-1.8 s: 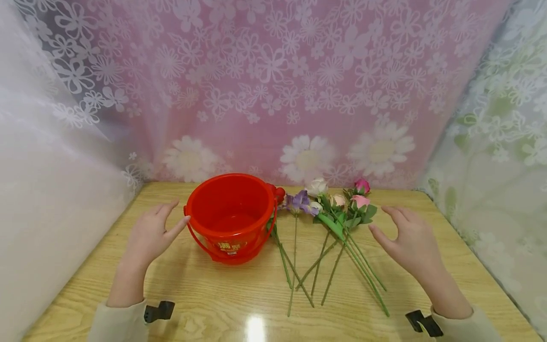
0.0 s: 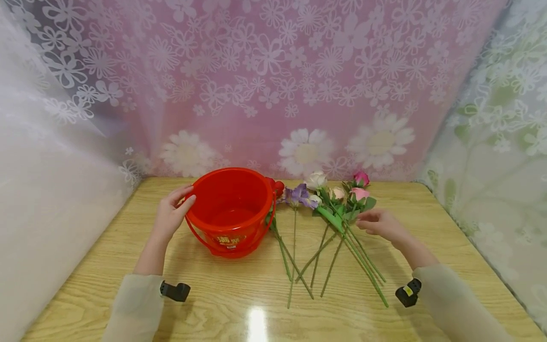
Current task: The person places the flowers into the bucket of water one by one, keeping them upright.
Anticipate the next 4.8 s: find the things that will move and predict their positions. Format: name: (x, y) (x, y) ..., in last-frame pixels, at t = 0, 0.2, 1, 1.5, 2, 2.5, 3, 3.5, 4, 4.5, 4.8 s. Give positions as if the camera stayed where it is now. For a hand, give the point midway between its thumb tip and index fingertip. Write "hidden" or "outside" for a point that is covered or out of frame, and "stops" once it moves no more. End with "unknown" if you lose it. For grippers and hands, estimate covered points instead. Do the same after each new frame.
white rose: (333, 205) (333, 205) (333, 205) (333, 205) (335, 204) (344, 200) (350, 193) (351, 183) (348, 171) (344, 157) (340, 146)
right hand: (361, 219) (360, 223) (357, 230) (356, 231) (358, 229) (361, 224) (365, 217) (361, 215) (353, 210) (346, 197) (341, 188)

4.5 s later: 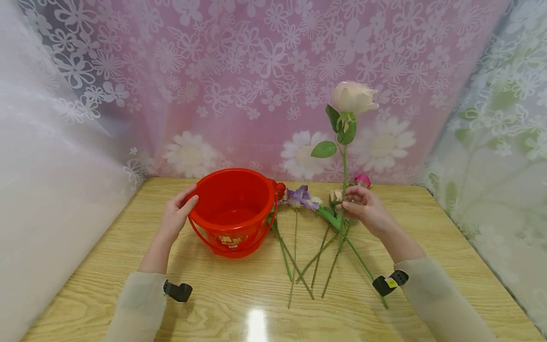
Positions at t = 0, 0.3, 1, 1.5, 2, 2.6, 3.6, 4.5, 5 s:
white rose: (345, 159) (341, 148) (329, 127) (322, 107) (313, 100) (287, 104) (245, 145) (241, 149) (235, 156)
right hand: (347, 198) (342, 189) (328, 171) (316, 153) (302, 142) (278, 145) (254, 180) (251, 184) (251, 188)

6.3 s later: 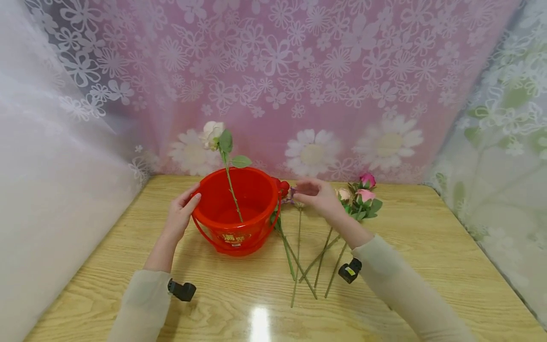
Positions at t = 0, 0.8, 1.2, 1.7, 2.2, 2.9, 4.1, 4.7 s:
white tulip: (347, 232) (347, 232) (347, 232) (347, 232) (347, 232) (348, 233) (353, 222) (354, 207)
right hand: (300, 190) (342, 207) (354, 214) (358, 227) (359, 236) (356, 239) (361, 226) (358, 212)

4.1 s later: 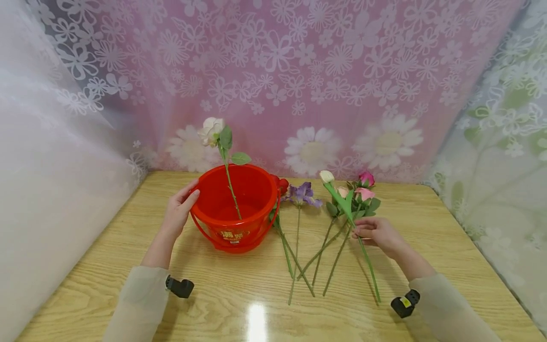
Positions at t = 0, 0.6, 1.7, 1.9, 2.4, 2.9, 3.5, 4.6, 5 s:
white tulip: (352, 221) (353, 206) (332, 165) (330, 155) (327, 131) (313, 113) (277, 134) (252, 169) (252, 172)
right hand: (359, 225) (357, 211) (334, 175) (332, 166) (326, 144) (311, 130) (276, 149) (257, 183) (257, 185)

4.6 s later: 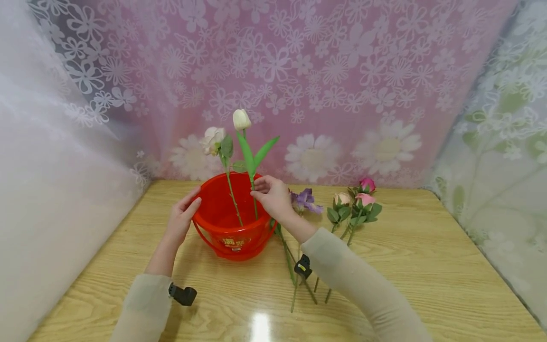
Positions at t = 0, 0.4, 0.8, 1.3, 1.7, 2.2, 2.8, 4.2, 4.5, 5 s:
white tulip: (252, 176) (253, 178) (246, 185) stops
right hand: (257, 189) (258, 191) (257, 191) (269, 189) (289, 191) (318, 202) (352, 220) (357, 237) stops

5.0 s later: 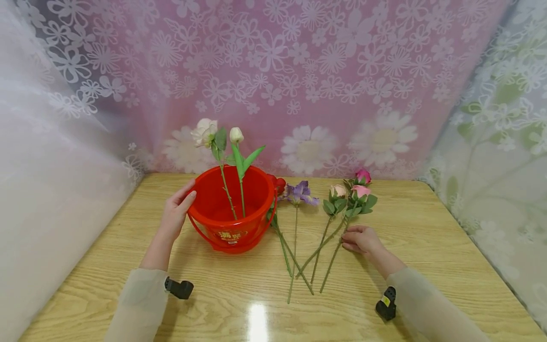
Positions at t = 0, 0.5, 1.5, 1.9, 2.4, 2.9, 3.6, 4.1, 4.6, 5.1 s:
light pink rose: (346, 225) (350, 222) (355, 195) (348, 174) (324, 156) (305, 141) (296, 129) (281, 140) (268, 155) (262, 162)
right hand: (350, 231) (354, 227) (359, 195) (348, 178) (326, 166) (307, 149) (295, 137) (281, 151) (270, 168) (266, 177)

